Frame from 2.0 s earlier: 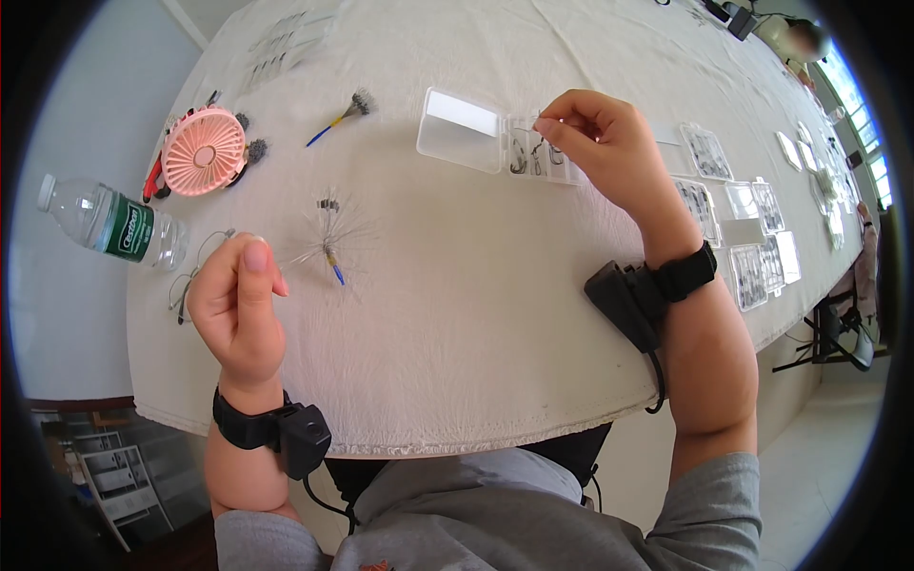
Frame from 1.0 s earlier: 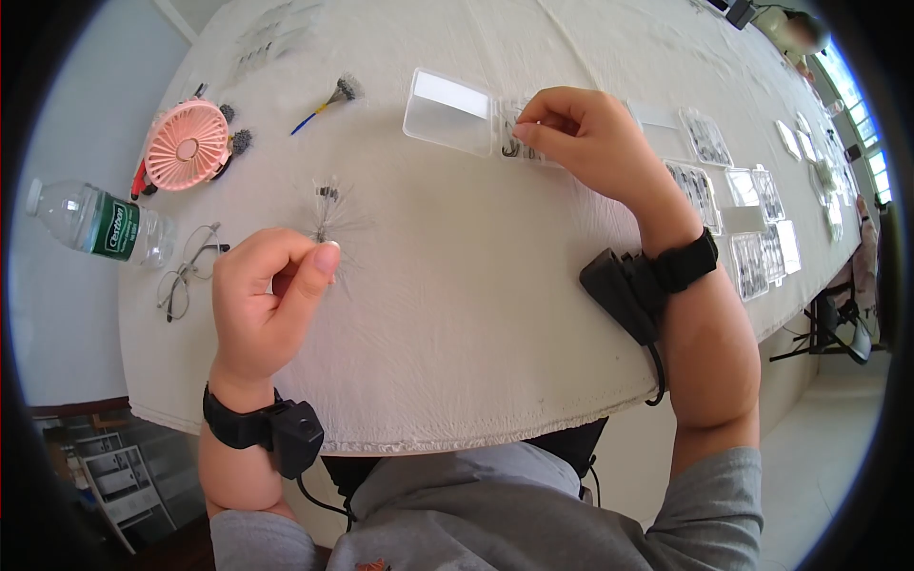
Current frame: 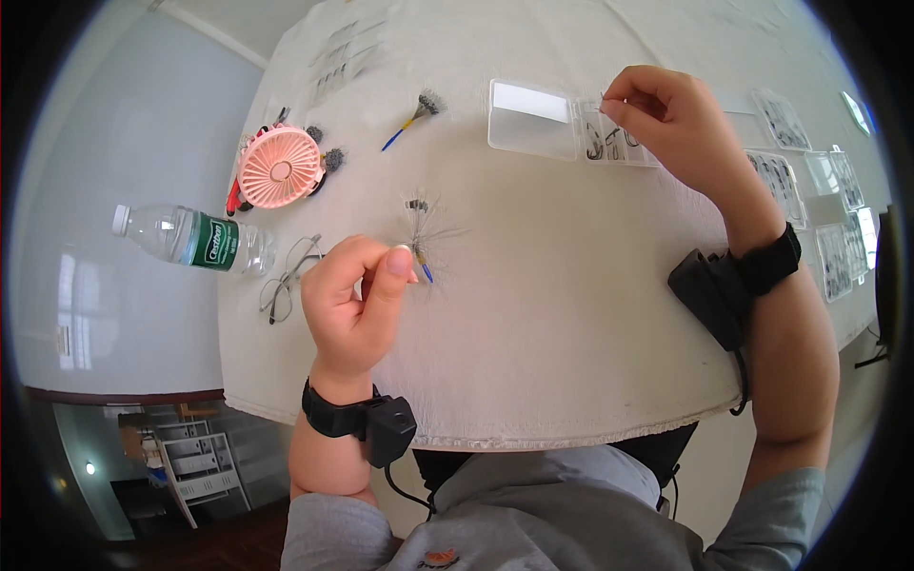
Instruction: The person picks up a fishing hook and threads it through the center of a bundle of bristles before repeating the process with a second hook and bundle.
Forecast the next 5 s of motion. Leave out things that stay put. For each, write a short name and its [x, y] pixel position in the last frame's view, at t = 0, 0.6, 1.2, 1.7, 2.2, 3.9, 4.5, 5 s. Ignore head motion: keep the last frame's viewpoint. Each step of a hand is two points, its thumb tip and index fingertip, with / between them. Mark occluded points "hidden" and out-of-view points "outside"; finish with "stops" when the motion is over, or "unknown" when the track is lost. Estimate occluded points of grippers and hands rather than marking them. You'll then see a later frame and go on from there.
right hand: [614, 105]/[619, 107] [612, 113]/[619, 119] [617, 107]/[620, 111] [614, 114]/[616, 113] [621, 106]/[615, 100] [632, 105]/[630, 96] [630, 99]/[625, 95] [631, 89]/[629, 88]

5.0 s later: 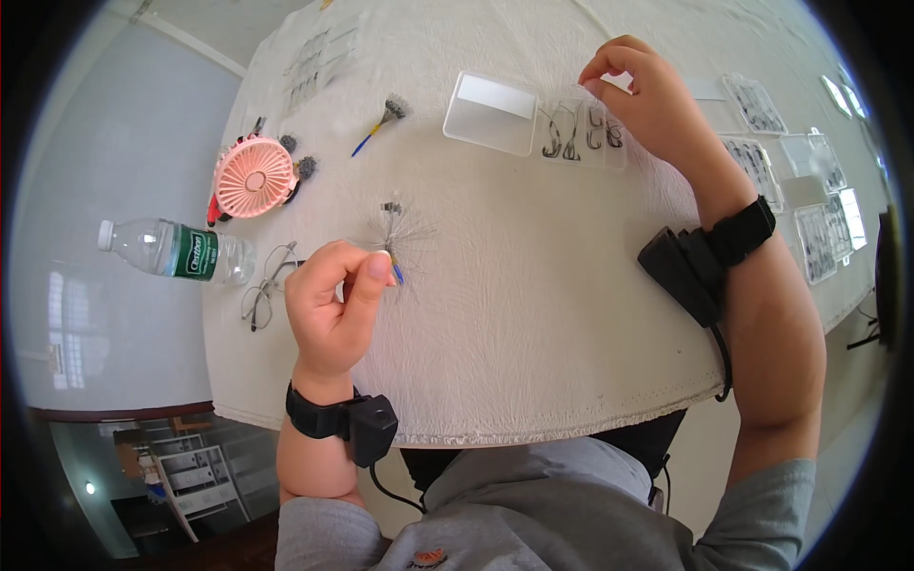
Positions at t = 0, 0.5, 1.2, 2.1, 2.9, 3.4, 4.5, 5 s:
fishing hook with thin line: hidden [576, 97] [418, 302] [391, 249] [445, 251] stops
dark metal fishing hook: hidden [576, 99] [420, 305] [388, 245] [435, 216] [432, 219] [435, 234] [440, 225]
left hand: [376, 257]/[375, 278] [416, 269]/[398, 282] [418, 310]/[398, 287] [442, 274]/[459, 261] [434, 263]/[454, 269] [432, 265]/[455, 271] [442, 276]/[458, 276] [439, 269]/[447, 277]
right hand: [593, 81]/[592, 81] [576, 64]/[572, 62] [387, 151]/[396, 139] [362, 233]/[360, 228] [450, 179]/[447, 178] [454, 160]/[450, 173] [446, 197]/[441, 205] [452, 179]/[448, 191]

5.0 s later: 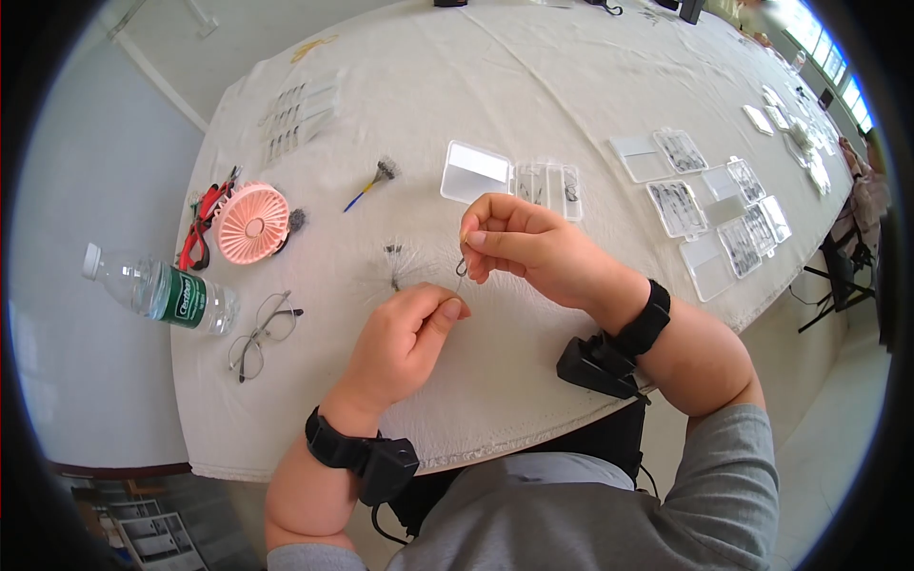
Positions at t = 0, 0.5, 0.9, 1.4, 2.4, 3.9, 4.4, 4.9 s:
fishing hook with thin line: [458, 291] [454, 289] [453, 288] [452, 290] [450, 290] [419, 343] hidden hidden
dark metal fishing hook: [461, 266] [457, 282] [457, 283] [457, 285] [452, 280] [556, 190] [491, 195] [502, 201]
left hand: [455, 303]/[457, 310] [451, 300]/[458, 308] [451, 299]/[455, 304] [449, 302]/[449, 306] [449, 301]/[455, 306] [383, 338]/[383, 331] [460, 504]/[457, 496] [451, 519]/[461, 497]
right hand: [472, 230]/[466, 239] [471, 246]/[464, 253] [470, 249]/[462, 255] [458, 272]/[450, 266] [465, 276]/[463, 270] [563, 180]/[567, 178] [511, 187]/[504, 189] [516, 171]/[506, 169]

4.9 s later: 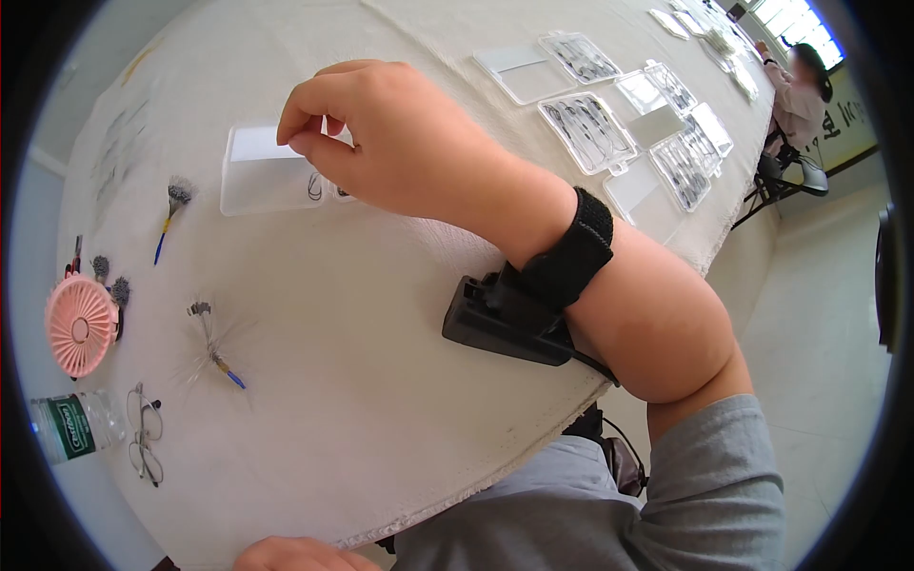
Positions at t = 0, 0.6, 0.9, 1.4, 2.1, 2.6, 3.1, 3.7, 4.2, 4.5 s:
fishing hook with thin line: hidden hidden hidden hidden [258, 466] [251, 447] [245, 428] [231, 396] [246, 387] [250, 402]
left hand: outside outside outside [253, 540]/[273, 511] [232, 458]/[236, 431] [203, 446]/[224, 415] [181, 429]/[203, 398] [166, 409]/[194, 392] [219, 432]/[189, 415] [237, 425]/[217, 411]
right hand: [313, 138]/[302, 140] [317, 118]/[305, 121] [319, 117]/[304, 117] [307, 126]/[295, 123] [277, 385]/[266, 376] [290, 443]/[270, 421] [276, 426]/[268, 413] [248, 394]/[255, 395] [264, 395]/[268, 399] [268, 404]/[275, 404]

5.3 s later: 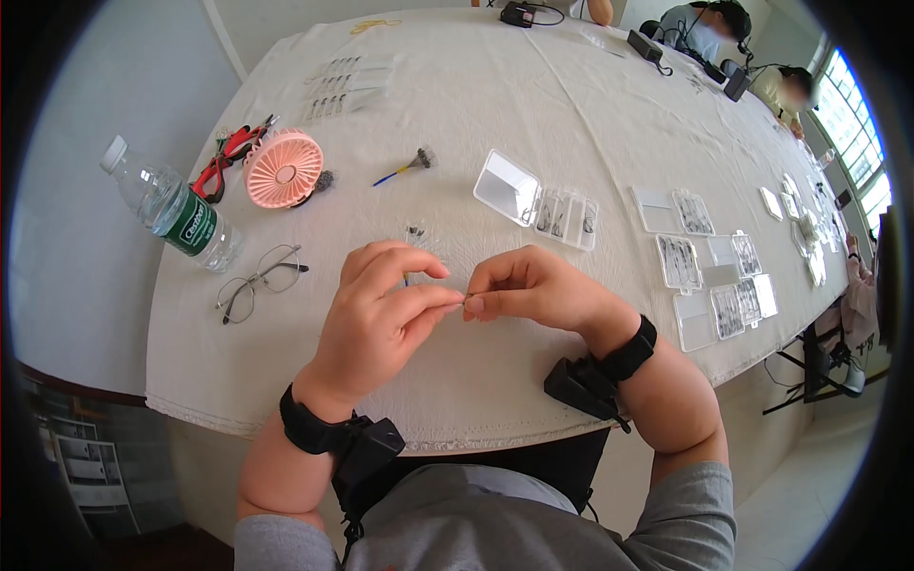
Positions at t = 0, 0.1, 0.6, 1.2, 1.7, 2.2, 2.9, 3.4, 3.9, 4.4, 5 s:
fishing hook with thin line: [466, 298] [467, 299] [460, 281] [459, 296] [461, 281] [460, 285] [464, 276] [465, 272] [464, 275] [462, 286] [466, 277]
left hand: [439, 308]/[446, 300] [440, 309]/[447, 301] [443, 293]/[436, 280] [447, 303]/[448, 293] [432, 280]/[446, 287] [443, 287]/[451, 292] [413, 263]/[421, 269] [398, 252]/[410, 270] [443, 284]/[449, 277] [448, 294]/[449, 292] [414, 263]/[424, 271]
right hand: [472, 307]/[464, 315] [473, 308]/[466, 316] [479, 284]/[479, 267] [479, 299]/[476, 289] [474, 286]/[477, 275] [475, 288]/[476, 279] [476, 279]/[480, 273] [478, 275]/[481, 271] [477, 274]/[481, 272] [475, 287]/[478, 280] [479, 274]/[483, 271]

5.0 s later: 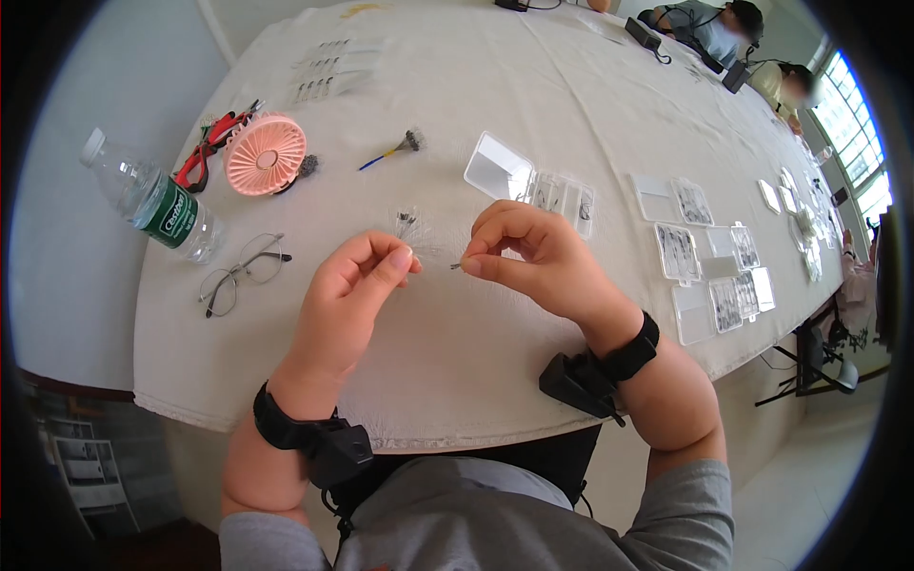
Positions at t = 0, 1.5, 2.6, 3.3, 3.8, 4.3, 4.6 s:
bristly bundle of lined hooks with blue and yellow wrap: [403, 234] [393, 253] [412, 297] [424, 316] [423, 318] [433, 314] [434, 316]
fishing hook with thin line: [456, 266] [484, 226] [490, 216] [484, 221] stops
left hand: [400, 252]/[410, 259] [393, 266]/[388, 246] [413, 299]/[390, 271] [429, 305]/[433, 278] [426, 308]/[428, 297] [436, 314]/[429, 301] [436, 314]/[431, 303]
right hand: [470, 263]/[474, 260] [495, 226]/[499, 224] [499, 218]/[504, 214] [496, 222]/[498, 220] stops

